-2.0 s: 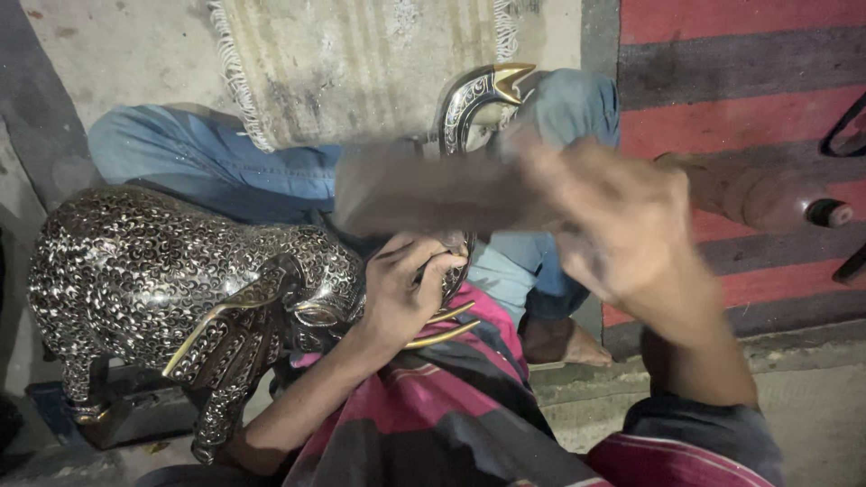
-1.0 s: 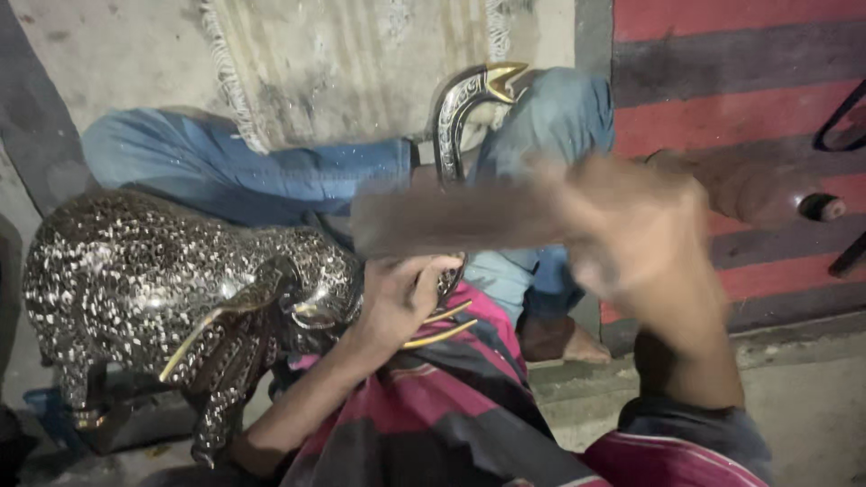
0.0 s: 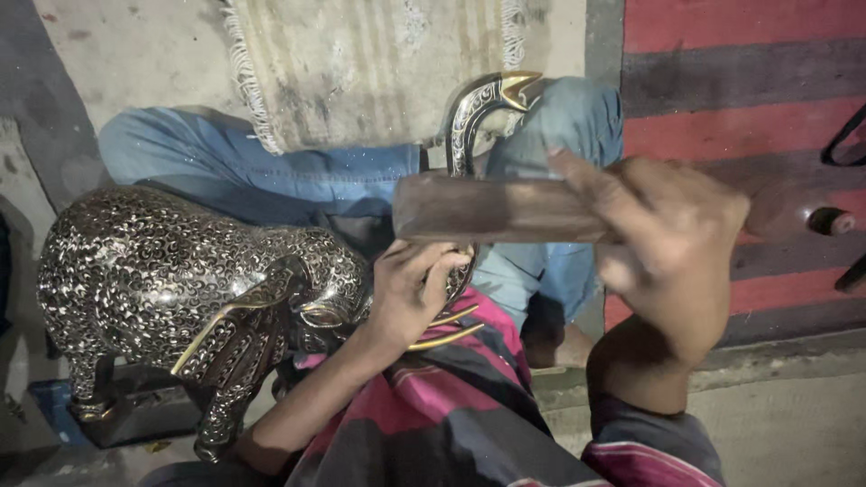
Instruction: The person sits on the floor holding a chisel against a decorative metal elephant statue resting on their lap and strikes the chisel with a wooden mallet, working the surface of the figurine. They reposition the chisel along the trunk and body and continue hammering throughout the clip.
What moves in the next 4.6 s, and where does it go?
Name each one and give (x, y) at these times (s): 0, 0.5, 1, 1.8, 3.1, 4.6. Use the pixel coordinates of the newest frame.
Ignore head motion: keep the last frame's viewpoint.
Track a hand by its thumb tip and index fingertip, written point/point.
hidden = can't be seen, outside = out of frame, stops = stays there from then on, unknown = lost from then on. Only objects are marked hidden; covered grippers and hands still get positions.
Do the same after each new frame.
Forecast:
wooden mallet: (507, 211) (491, 213) (490, 205) (462, 247) (475, 227) (515, 227)
left hand: (448, 260)/(463, 258) (449, 261)/(458, 257) (444, 270)/(456, 267) (437, 277)/(454, 274) (446, 267)/(453, 263) (446, 280)/(455, 277)
right hand: (597, 219)/(552, 142) (597, 223)/(539, 168) (575, 234)/(560, 131) (556, 239)/(499, 174) (571, 227)/(530, 172) (592, 240)/(588, 201)

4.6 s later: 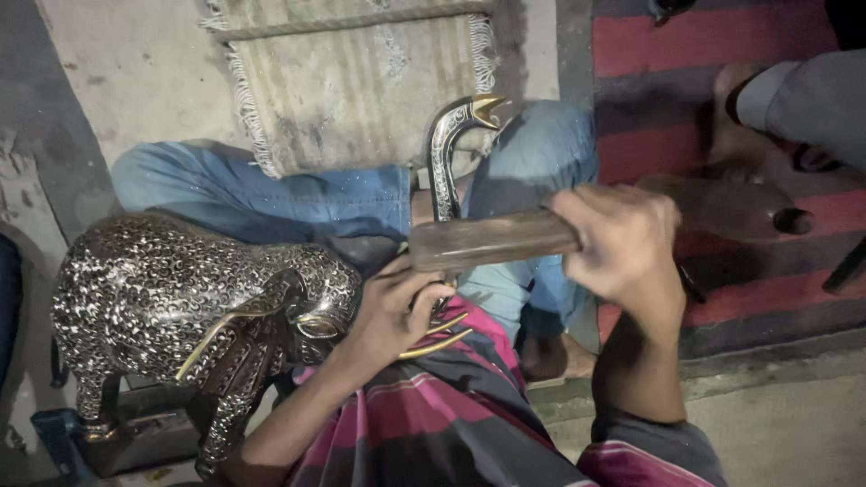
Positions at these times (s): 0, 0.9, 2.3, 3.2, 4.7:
wooden mallet: (498, 238) (534, 198) (503, 214) (508, 213) (498, 207)
small metal chisel: (448, 276) (447, 257) (450, 258) (454, 262) (455, 250)
left hand: (437, 292)/(445, 289) (441, 284)/(446, 262) (444, 273)/(450, 264) (441, 278)/(455, 273) (446, 261)/(456, 245)
right hand: (570, 247)/(563, 211) (568, 205)/(566, 165) (563, 216)/(546, 175) (575, 229)/(567, 186) (552, 214)/(543, 168)

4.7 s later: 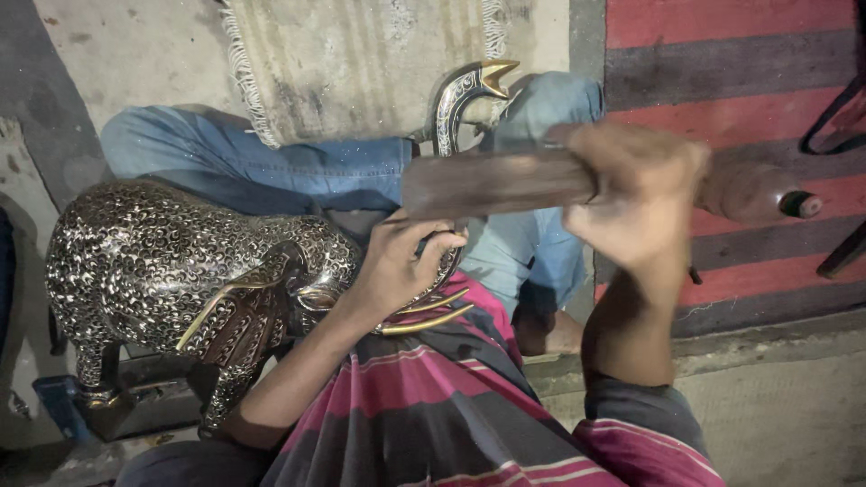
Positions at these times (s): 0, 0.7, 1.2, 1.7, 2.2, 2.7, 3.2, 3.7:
wooden mallet: (503, 183) (619, 167) (493, 199) (503, 171) (522, 141) (487, 191) (482, 163) (489, 181)
small metal chisel: (457, 226) (462, 223) (458, 220) (454, 217) (455, 211) (455, 209) (456, 207) hidden
left hand: (448, 237)/(459, 221) (443, 242)/(455, 238) (442, 246)/(458, 243) (449, 229)/(454, 221) (448, 232)/(459, 229) (448, 232)/(454, 227) (456, 220)/(455, 211) (452, 220)/(458, 211)
right hand: (559, 191)/(552, 143) (579, 173)/(590, 163) (572, 203)/(571, 168) (567, 182)/(567, 146) (568, 164)/(564, 123) (568, 184)/(578, 155) (555, 167)/(545, 135) (585, 185)/(571, 147)

